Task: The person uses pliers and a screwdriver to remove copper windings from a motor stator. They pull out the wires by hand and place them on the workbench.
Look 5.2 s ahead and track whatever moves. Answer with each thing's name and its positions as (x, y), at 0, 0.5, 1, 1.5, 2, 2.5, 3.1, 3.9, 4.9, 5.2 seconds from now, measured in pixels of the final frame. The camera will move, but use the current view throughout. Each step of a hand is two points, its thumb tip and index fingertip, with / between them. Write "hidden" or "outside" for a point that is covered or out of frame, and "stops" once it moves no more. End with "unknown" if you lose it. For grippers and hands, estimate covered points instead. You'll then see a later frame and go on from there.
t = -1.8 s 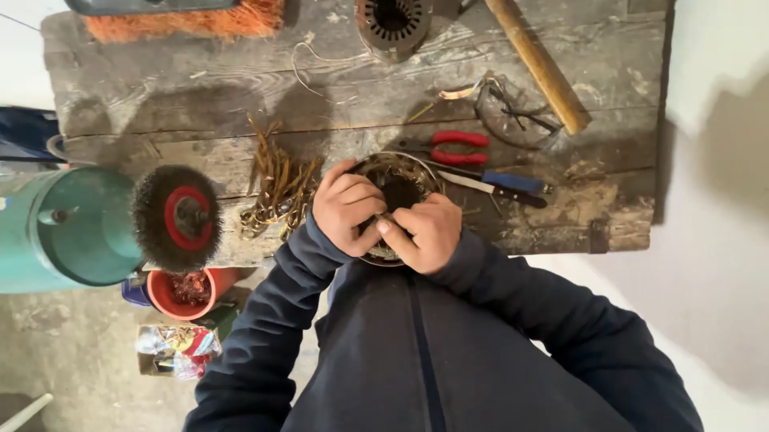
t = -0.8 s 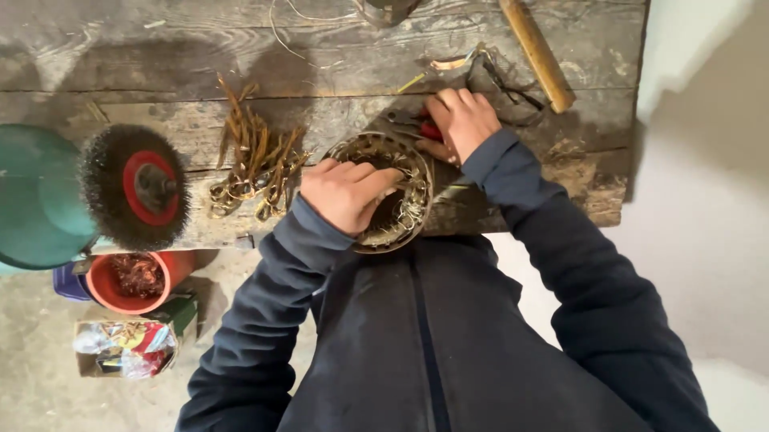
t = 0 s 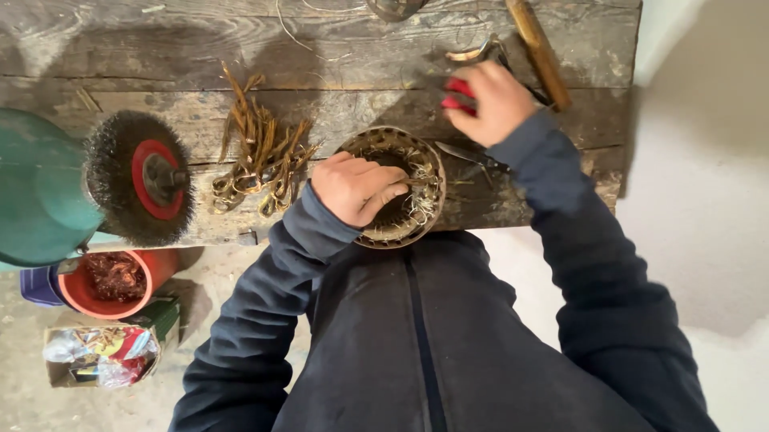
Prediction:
red-handled pliers: (454, 94) (504, 209) (492, 178) (464, 174) (466, 182) (465, 187) (467, 185) (466, 180) (469, 193) (460, 208)
bundle of copper wire strands: hidden hidden hidden hidden hidden (412, 177) (410, 177) hidden (329, 175) (308, 138)
left hand: (405, 190)/(400, 175) (403, 183)/(398, 170) (401, 180)/(400, 167) (404, 185)/(402, 171) (403, 189)/(400, 173) (400, 185)/(395, 172) (398, 185)/(394, 174) (438, 174)/(410, 166) (290, 119)/(309, 136) (123, 52)/(203, 54)
right hand: (451, 120)/(460, 82) (486, 232)/(483, 206) (499, 191)/(503, 135) (498, 172)/(487, 124) (496, 190)/(496, 169) (481, 197)/(479, 174) (493, 181)/(489, 164) (480, 169)/(474, 132) (476, 208)/(470, 168) (460, 222)/(460, 186)

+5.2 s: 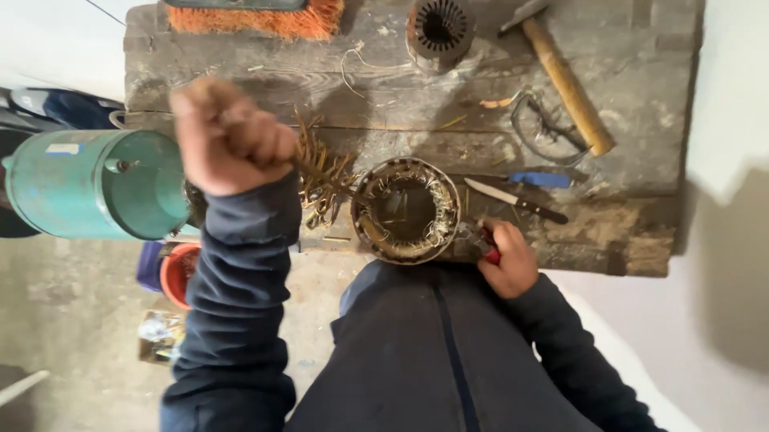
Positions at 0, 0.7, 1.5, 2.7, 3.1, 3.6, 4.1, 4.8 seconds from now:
red-handled pliers: (483, 244) (493, 253) (507, 271) (532, 267) (525, 288) (489, 273) (437, 239) (438, 235)
round motor stator with windings: (405, 210) (404, 208) (411, 205) (404, 197) (401, 180) stops
bundle of copper wire strands: (314, 172) (344, 193) (422, 257) hidden (335, 182) (369, 152) (363, 155) (386, 151)
left hand: (183, 111)/(235, 110) (362, 251)/(361, 186) (346, 241)/(392, 209) (444, 245)/(412, 231) (401, 238)/(404, 228) (407, 213)/(389, 213) (404, 206)/(402, 204) (411, 206)/(395, 205)
right hand: (486, 258)/(486, 221) (490, 261)/(497, 229) (496, 279)/(495, 237) (525, 275)/(511, 242) (507, 326)/(502, 279) (491, 296)/(498, 236) (462, 255)/(460, 206) (453, 257)/(462, 228)

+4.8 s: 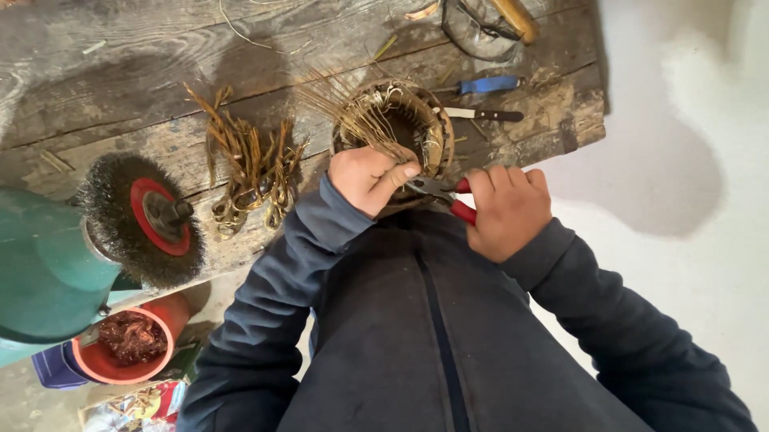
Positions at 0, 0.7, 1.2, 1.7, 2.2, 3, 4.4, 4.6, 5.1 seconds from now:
red-handled pliers: (448, 194) (453, 195) (455, 180) (447, 184) (455, 192) (463, 217) (466, 153) (492, 162) (492, 162)
bundle of copper wire strands: (363, 125) (343, 109) (374, 146) (370, 138) (402, 104) (412, 77) (340, 185) (345, 175) (473, 188)
left hand: (410, 175)/(388, 180) (397, 150)/(399, 161) (399, 198)/(392, 203) (400, 188)/(383, 197) (430, 158)/(417, 168) (466, 139)/(459, 158) (402, 231)/(413, 239) (411, 210)/(420, 221) (489, 224)/(482, 220)
right hand: (468, 211)/(472, 180) (484, 214)/(480, 170) (487, 178)/(478, 131) (480, 180)/(471, 144) (478, 199)/(481, 172) (474, 239)/(454, 210) (466, 140)/(445, 132) (502, 154)/(501, 81) (458, 235)/(446, 201)

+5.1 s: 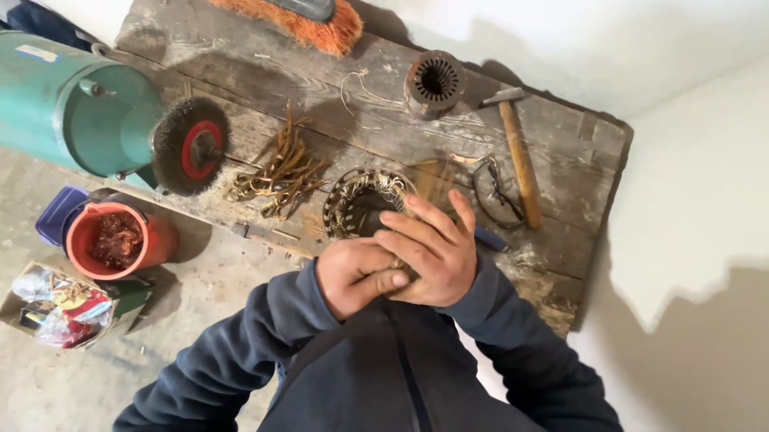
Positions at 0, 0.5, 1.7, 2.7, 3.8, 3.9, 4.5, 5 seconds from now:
blue-handled screwdriver: (483, 234) (483, 234) (483, 234) (483, 234) (483, 234) (483, 234) (483, 234) (468, 219)
round motor stator with windings: (370, 211) (370, 211) (370, 211) (370, 211) (370, 211) (370, 211) (370, 211) (389, 201)
bundle of copper wire strands: (408, 246) (384, 271) (368, 281) (361, 285) (276, 178) (269, 175) hidden hidden
left hand: (402, 281)/(401, 279) (374, 309)/(361, 306) (363, 294)/(358, 278) (339, 289)/(347, 281) (268, 205)/(261, 191) (261, 196)/(256, 185) (277, 185)/(269, 156) (350, 226)/(354, 213)
right hand: (375, 275)/(380, 236) (376, 279)/(373, 263) (384, 282)/(380, 268) (363, 309)/(373, 303) (427, 230)/(433, 201) (438, 236)/(446, 215) (470, 250)/(476, 236) (475, 241)/(482, 227)

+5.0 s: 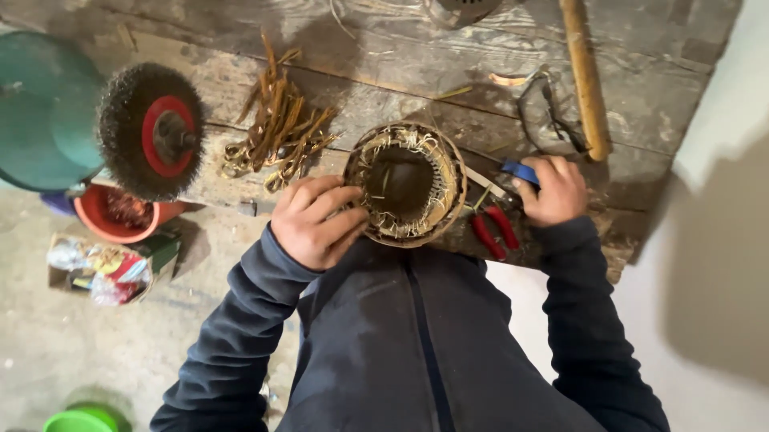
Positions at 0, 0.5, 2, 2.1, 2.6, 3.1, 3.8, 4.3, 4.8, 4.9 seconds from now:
blue-handled screwdriver: (507, 167) (525, 152) (531, 139) (531, 138) (531, 139) (531, 139) (536, 135) (532, 136) stops
round motor stator with windings: (404, 185) (415, 179) (416, 172) (417, 167) (409, 177) (401, 182) stops
left hand: (360, 221)/(361, 209) (381, 217)/(383, 209) (380, 213)/(378, 212) (381, 213)/(385, 204) (377, 195)/(383, 188) (371, 200)/(369, 201) (362, 208)/(363, 208) (376, 214)/(381, 208) (369, 224)/(370, 216) (368, 219)/(364, 215)

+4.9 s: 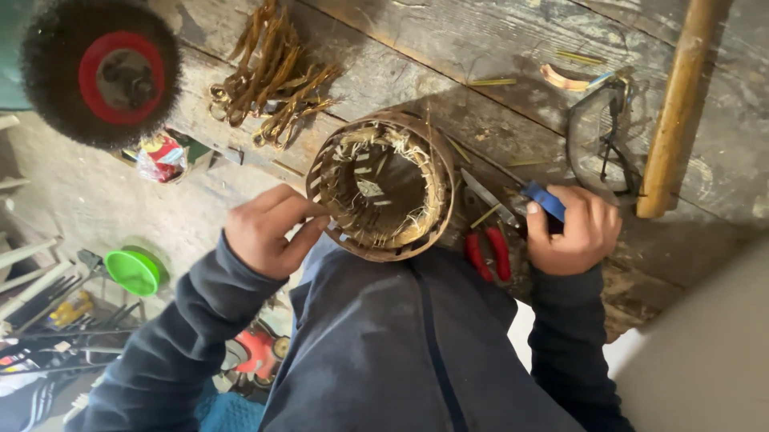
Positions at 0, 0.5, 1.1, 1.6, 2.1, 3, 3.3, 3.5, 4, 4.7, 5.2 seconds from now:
blue-handled screwdriver: (529, 191) (537, 193) (502, 327) (495, 372) (480, 340) (519, 337) (491, 339) (469, 340) (526, 352) (459, 335) (473, 357)
round motor stator with windings: (381, 186) (379, 191) (373, 178) (379, 170) (387, 168) (392, 169) (394, 168) (394, 167) (394, 171) (392, 171) (387, 179)
left hand: (322, 220)/(317, 215) (326, 191)/(322, 180) (317, 193)/(322, 162) (324, 221)/(321, 161) (334, 227)/(335, 163) (334, 232)/(337, 161) (335, 230)/(338, 160) (336, 230)/(340, 161) (336, 235)/(339, 163) (334, 233)/(337, 163) (331, 237)/(334, 171)
right hand: (535, 202)/(552, 188) (538, 206)/(561, 194) (506, 355)/(527, 345) (487, 420)/(525, 397) (482, 384)/(520, 373) (527, 376)/(569, 376) (492, 378)/(540, 382) (472, 380)/(522, 399) (533, 392)/(567, 375) (461, 363)/(504, 389) (472, 398)/(513, 405)

